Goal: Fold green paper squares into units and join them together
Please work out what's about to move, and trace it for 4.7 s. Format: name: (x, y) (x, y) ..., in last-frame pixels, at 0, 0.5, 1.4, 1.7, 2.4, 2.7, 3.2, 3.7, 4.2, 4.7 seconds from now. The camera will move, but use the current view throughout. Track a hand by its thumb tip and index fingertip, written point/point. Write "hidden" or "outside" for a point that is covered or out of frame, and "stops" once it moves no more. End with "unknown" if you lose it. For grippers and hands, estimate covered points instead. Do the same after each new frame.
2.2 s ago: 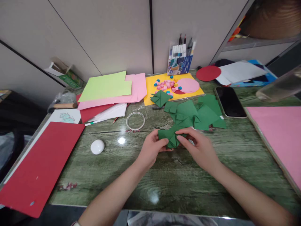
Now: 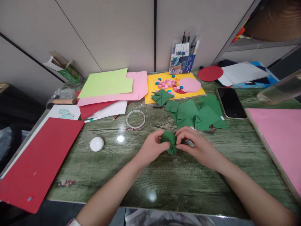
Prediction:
right hand: (177, 145)/(180, 146) (178, 145)/(180, 147) (179, 147)/(178, 149) (181, 149)/(181, 152) (180, 144)/(180, 147) (178, 142)/(177, 143) (176, 143)/(176, 145) stops

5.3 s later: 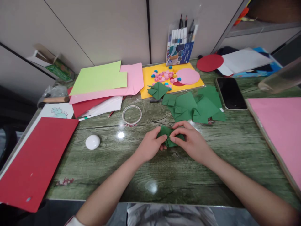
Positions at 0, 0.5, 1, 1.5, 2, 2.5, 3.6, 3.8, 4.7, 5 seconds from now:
green folded origami piece: (168, 135) (169, 134) (169, 134) (169, 131) (169, 131) (172, 130) (171, 130) stops
left hand: (168, 136)/(168, 138) (167, 135)/(168, 137) (168, 135)/(168, 139) (167, 135)/(167, 125) (167, 135)/(165, 137) (169, 134)/(165, 135) (168, 134)/(167, 132) (167, 131)/(164, 131) (169, 132)/(165, 134) (169, 132)/(165, 133)
right hand: (172, 137)/(171, 139) (175, 136)/(173, 137) (176, 137)/(173, 137) (175, 134)/(173, 135) (176, 135)/(174, 134) (176, 136)/(184, 123) (173, 133)/(176, 128) (174, 133)/(176, 130) (171, 133)/(171, 133) (170, 132)/(170, 133)

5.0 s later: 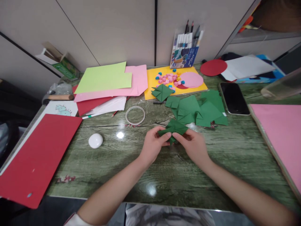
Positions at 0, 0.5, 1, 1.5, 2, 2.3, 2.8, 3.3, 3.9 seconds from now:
left hand: (172, 134)/(168, 135) (173, 135)/(170, 132) (174, 136)/(175, 132) (173, 133)/(171, 131) (174, 136)/(170, 132) (173, 134)/(166, 124) (172, 136)/(167, 129) (174, 136)/(171, 130) (172, 137)/(170, 132)
right hand: (173, 134)/(173, 135) (175, 133)/(175, 134) (175, 134)/(175, 132) (176, 133)/(175, 135) (179, 130)/(184, 141) (174, 135)/(178, 140) (174, 134)/(183, 142) (175, 136)/(184, 141) (175, 135)/(186, 141)

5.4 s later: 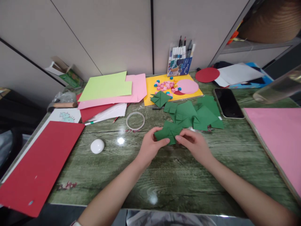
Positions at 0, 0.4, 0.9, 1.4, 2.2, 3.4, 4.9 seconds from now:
left hand: (170, 140)/(166, 132) (170, 138)/(166, 131) (170, 138)/(167, 132) (171, 138)/(168, 133) (170, 140)/(164, 138) (172, 140)/(168, 135) (171, 142)/(165, 135)

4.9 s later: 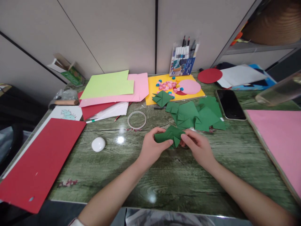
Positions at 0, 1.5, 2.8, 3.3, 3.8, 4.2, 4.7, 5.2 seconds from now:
green folded origami piece: (171, 136) (171, 137) (171, 140) (170, 142) (169, 142) (171, 140) stops
left hand: (173, 142)/(167, 135) (172, 136)/(171, 137) (173, 141)/(172, 140) (173, 140)/(168, 144) (171, 139)/(163, 143) (172, 137)/(169, 143) (171, 137)/(170, 143) (172, 142)/(173, 141)
right hand: (181, 135)/(183, 145) (177, 138)/(180, 143) (175, 140)/(180, 145) (175, 140)/(180, 146) (174, 141)/(181, 147) (175, 140)/(182, 146) stops

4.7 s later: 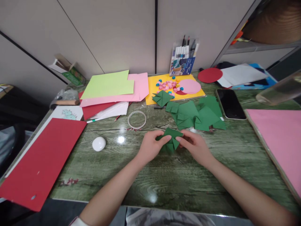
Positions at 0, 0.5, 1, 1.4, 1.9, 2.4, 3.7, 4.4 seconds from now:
green folded origami piece: (171, 139) (171, 139) (172, 135) (172, 135) (173, 133) stops
left hand: (171, 137)/(170, 142) (172, 141)/(173, 141) (173, 137)/(170, 132) (175, 141)/(171, 135) (171, 136)/(170, 136) (173, 137)/(170, 138) (173, 137)/(168, 137) (175, 140)/(170, 134)
right hand: (176, 138)/(180, 144) (176, 138)/(182, 145) (180, 134)/(183, 139) (179, 135)/(182, 140) (179, 135)/(182, 141) (175, 139)/(178, 144) (177, 139)/(176, 145) (177, 138)/(175, 139)

